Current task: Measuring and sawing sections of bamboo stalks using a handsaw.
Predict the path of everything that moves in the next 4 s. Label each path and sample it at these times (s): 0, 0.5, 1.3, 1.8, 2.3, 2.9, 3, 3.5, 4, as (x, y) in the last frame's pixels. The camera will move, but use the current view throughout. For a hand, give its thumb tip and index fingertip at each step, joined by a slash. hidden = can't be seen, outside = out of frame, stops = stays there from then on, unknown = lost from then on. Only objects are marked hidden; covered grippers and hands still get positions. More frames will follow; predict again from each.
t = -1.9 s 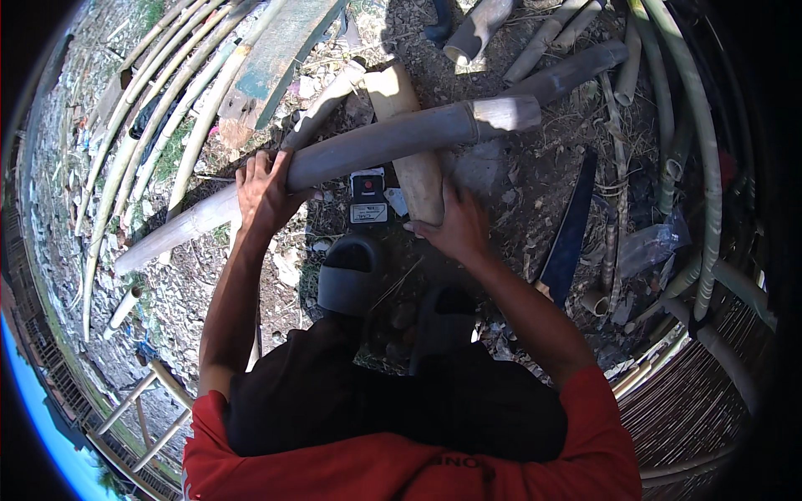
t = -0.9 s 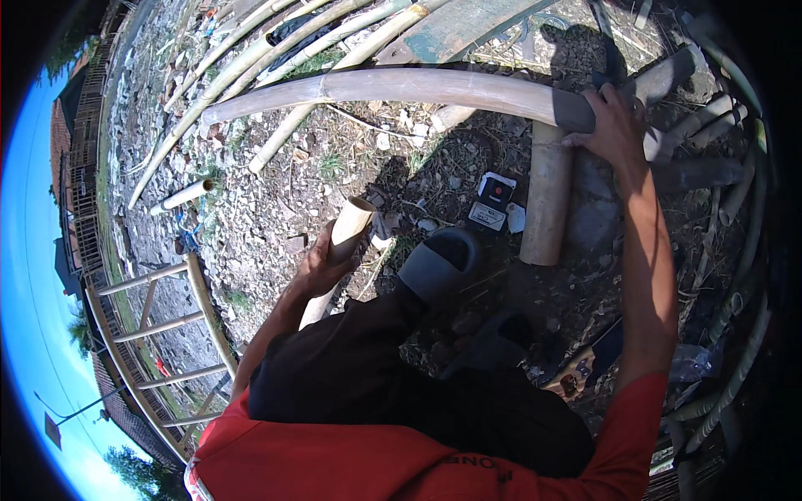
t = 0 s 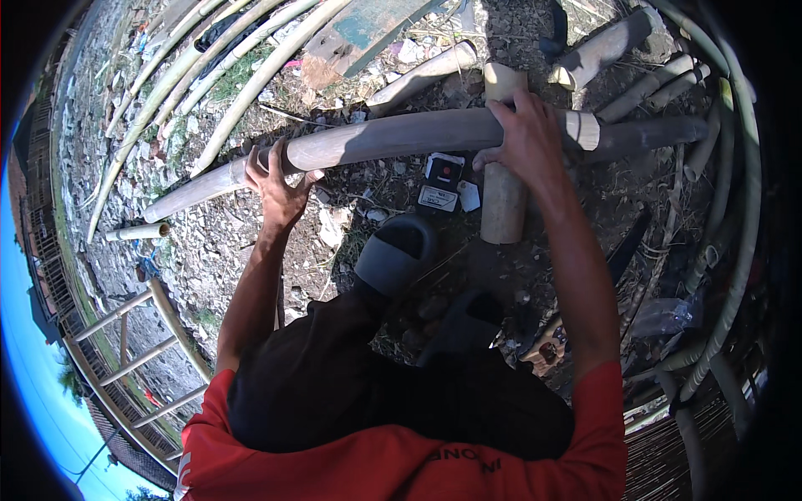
long grey bamboo pole: (370, 139) (448, 132) (448, 132) (445, 131) (407, 139) stops
tape measure on black card: (441, 182) (433, 189) (412, 197) (304, 212) (394, 217) (372, 228) (329, 213) (265, 196) (271, 203)
left hand: (324, 174)/(282, 137) (372, 187)/(370, 159) (432, 229)/(426, 167) (325, 217)/(305, 197) (418, 234)/(413, 182) (403, 232)/(397, 205) (356, 209)/(352, 177) (295, 160)/(293, 162) (303, 159)/(302, 157)
right hand: (485, 165)/(493, 107) (436, 179)/(443, 150) (405, 228)/(416, 184) (560, 135)/(590, 139) (476, 190)/(483, 166) (491, 194)/(500, 188) (561, 154)/(565, 152) (593, 132)/(595, 131) (666, 154)/(668, 158)

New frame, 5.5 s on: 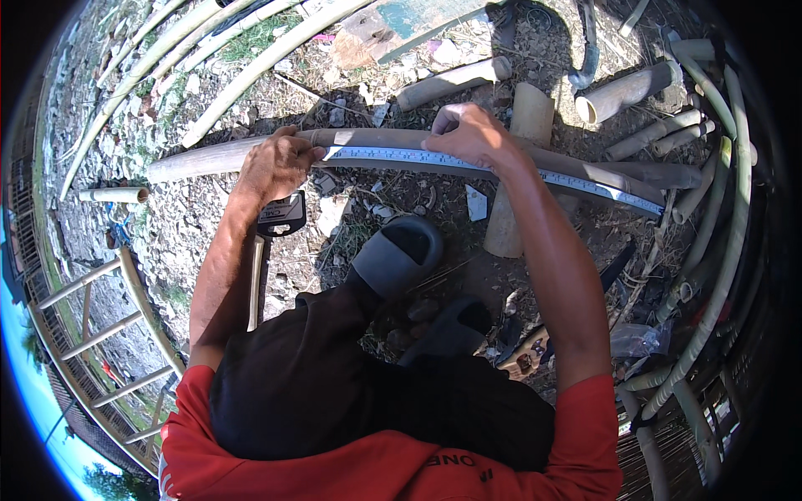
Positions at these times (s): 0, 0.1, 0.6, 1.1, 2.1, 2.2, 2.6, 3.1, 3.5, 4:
long grey bamboo pole: (395, 144) (397, 143) (492, 155) (496, 156) (444, 157) (433, 156) (442, 153) (545, 151) (546, 153) (560, 154)
short thick tan bamboo log: (521, 163) (521, 163) (521, 163) (521, 163) (521, 163) (521, 163) (521, 163) (512, 167) (500, 166) (525, 186)
tape measure on black card: (282, 200) (282, 201) (307, 242) (357, 234) (332, 241) stops
handsaw with wooden handle: (614, 269) (614, 269) (614, 269) (614, 269) (614, 269) (614, 269) (614, 269) (614, 269) (614, 269) (608, 331)
left hand: (318, 153)/(313, 149) (316, 154)/(310, 150) (349, 208)/(342, 205) (381, 238)/(372, 234) (406, 147)/(402, 122) (410, 151)/(404, 135) (413, 151)/(402, 142) (552, 148)/(519, 134) (553, 146)/(519, 119) (554, 141)/(526, 119)
right hand: (430, 146)/(444, 141) (427, 145)/(442, 140) (409, 148)/(426, 131) (403, 148)/(427, 125) (425, 153)/(434, 139) (427, 152)/(435, 138) (439, 196)/(451, 127) (481, 211)/(535, 186) (463, 198)/(508, 170) (504, 358)/(523, 348)

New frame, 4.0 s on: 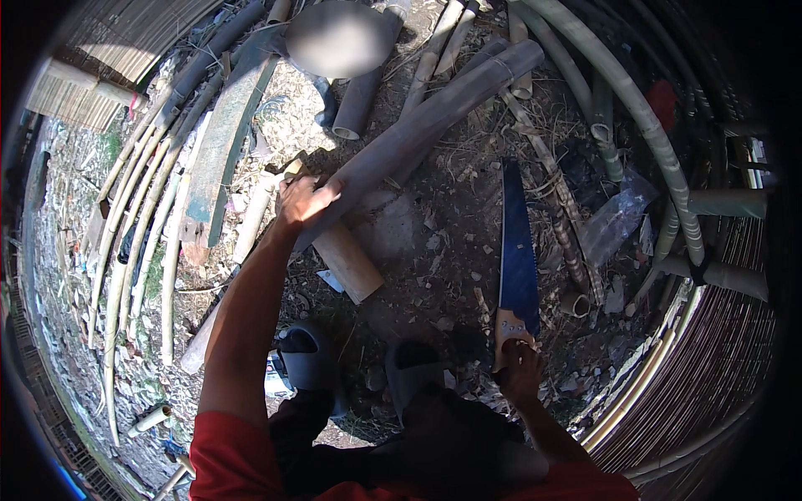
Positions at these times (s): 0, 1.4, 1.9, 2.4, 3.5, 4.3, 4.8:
long grey bamboo pole: (338, 193) (345, 179) (342, 182) (337, 182) (330, 182) (323, 179) (323, 177)
handsaw with wooden handle: (518, 269) (422, 219) (431, 275) (396, 229) (364, 190) (341, 167) (359, 187)
left hand: (339, 184)/(323, 186) (352, 173)/(333, 176) (350, 176)/(330, 177) (348, 181)/(321, 182) (343, 197)/(330, 180) (340, 183)/(326, 172) (337, 184)/(324, 173)
right hand: (498, 358)/(509, 337) (480, 337)/(479, 321) (498, 387)/(493, 364) (471, 343)/(469, 334) (430, 306)/(436, 302) (400, 260)/(408, 265) (416, 280)/(426, 285)

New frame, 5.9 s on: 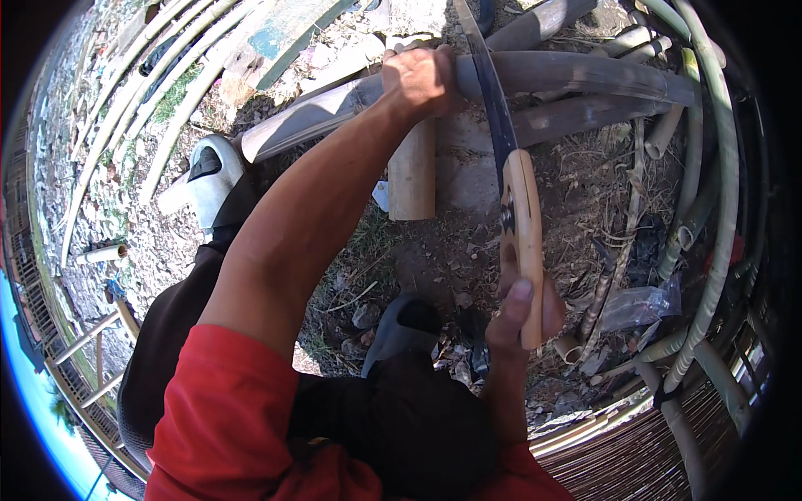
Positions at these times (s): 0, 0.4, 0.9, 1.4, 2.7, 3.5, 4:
long grey bamboo pole: (441, 79) (440, 80) (433, 54) (438, 68) (420, 43) (432, 71) (429, 65)
handsaw with wooden handle: (508, 150) (512, 188) (533, 159) (502, 102) (510, 142) (518, 198) (510, 186)
left hand: (457, 99)/(447, 80) (447, 87)/(444, 67) (454, 76)/(440, 55) (445, 83)/(435, 57) (433, 69)/(421, 38) (442, 75)/(435, 51) (434, 75)/(430, 51)
right hand: (522, 274)/(509, 265) (520, 292)/(509, 285) (577, 337)/(550, 328) (535, 237)/(524, 251) (539, 287)/(524, 296) (539, 315)/(520, 302) (537, 317)/(519, 314)

